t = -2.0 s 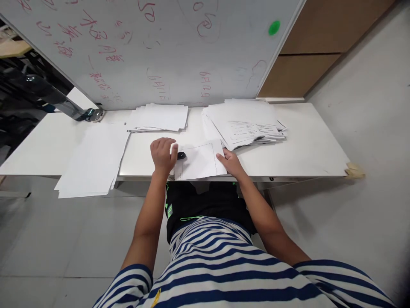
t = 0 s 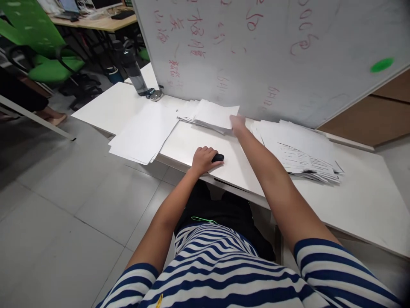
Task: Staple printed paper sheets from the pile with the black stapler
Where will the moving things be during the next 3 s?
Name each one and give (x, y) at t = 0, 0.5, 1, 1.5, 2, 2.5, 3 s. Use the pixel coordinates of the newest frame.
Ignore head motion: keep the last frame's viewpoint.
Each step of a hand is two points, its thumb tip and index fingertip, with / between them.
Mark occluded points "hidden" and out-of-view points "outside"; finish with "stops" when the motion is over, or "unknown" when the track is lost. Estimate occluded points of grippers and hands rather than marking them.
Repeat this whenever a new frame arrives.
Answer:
printed white paper sheet: (300, 147) (300, 147) (300, 147) (295, 147) (297, 148) (301, 146) (271, 141)
left hand: (223, 163)/(216, 156) (223, 162)/(215, 156) (222, 160)/(214, 154) (221, 158)/(213, 152) (221, 158)/(213, 152) (220, 157)/(213, 151) (225, 156)/(219, 140)
right hand: (228, 114)/(227, 115) (223, 119)/(235, 108) (266, 137)/(275, 125) (289, 142)/(291, 143) (293, 142)/(293, 142) (300, 144)/(293, 146) (285, 147)/(281, 155)

